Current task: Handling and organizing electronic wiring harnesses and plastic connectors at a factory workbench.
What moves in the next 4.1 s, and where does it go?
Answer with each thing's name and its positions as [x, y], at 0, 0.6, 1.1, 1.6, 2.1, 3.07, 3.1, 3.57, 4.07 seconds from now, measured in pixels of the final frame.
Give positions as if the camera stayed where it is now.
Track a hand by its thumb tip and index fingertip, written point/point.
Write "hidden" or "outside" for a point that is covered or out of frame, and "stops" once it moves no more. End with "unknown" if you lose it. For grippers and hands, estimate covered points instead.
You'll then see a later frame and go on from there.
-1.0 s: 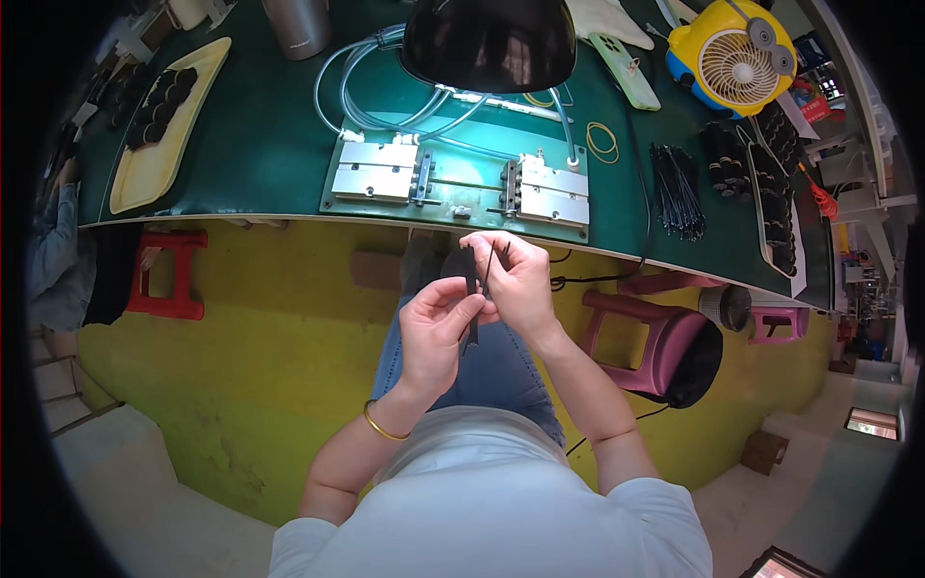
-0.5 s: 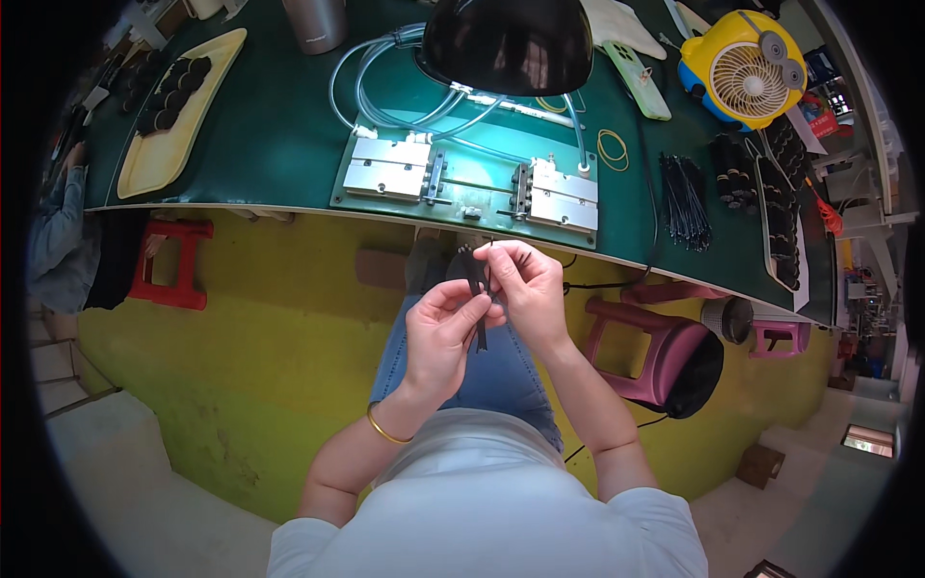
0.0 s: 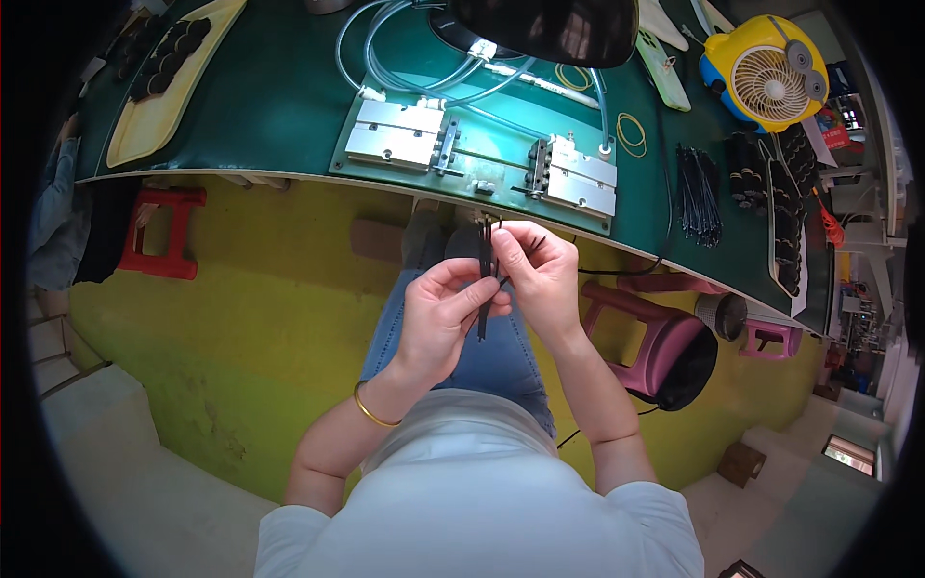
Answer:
bunch of thin black strips: [484, 279] [501, 288] [485, 280] [480, 258] [475, 254] [478, 251] [478, 251] [480, 267] [419, 306]
small bunch of thin black wires: [526, 254] [540, 267] [527, 255] [525, 230] [522, 228] [526, 228] [526, 227] [525, 245] [685, 169]
left hand: [487, 282]/[489, 269] [494, 290]/[498, 278] [487, 283]/[491, 270] [484, 258]/[485, 247] [477, 253]/[476, 242] [481, 249]/[481, 239] [481, 250]/[481, 240] [478, 262]/[481, 256] [423, 305]/[423, 305]
right hand: [499, 232]/[487, 233] [502, 248]/[499, 221] [493, 232]/[482, 239] [494, 210]/[479, 208] [489, 202]/[474, 212] [494, 201]/[480, 213] [494, 201]/[480, 214] [504, 213]/[484, 219] [688, 147]/[701, 159]

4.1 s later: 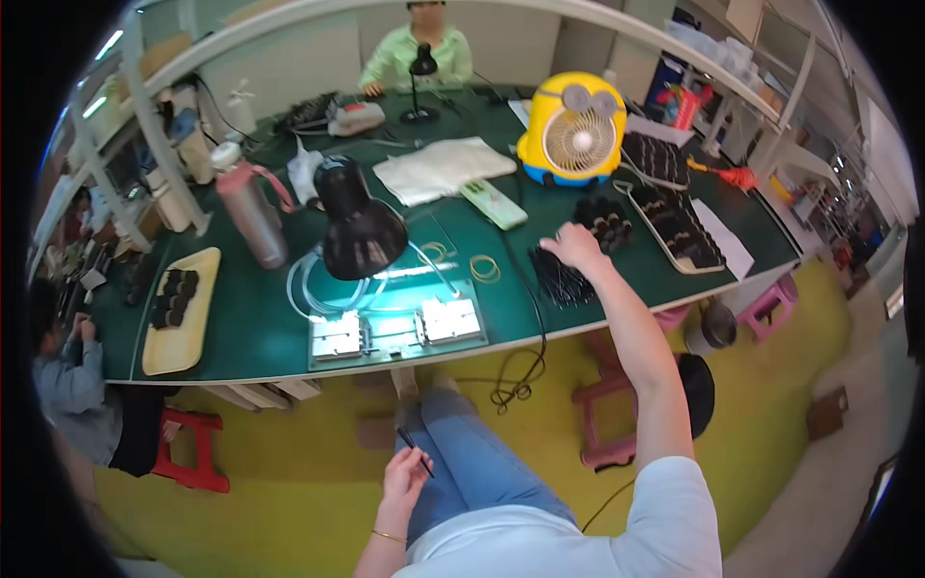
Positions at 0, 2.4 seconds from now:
bunch of thin black strips: [415, 452] [428, 474]
left hand: [417, 450]/[417, 450] [425, 474]/[425, 468]
right hand: [545, 244]/[563, 244] outside

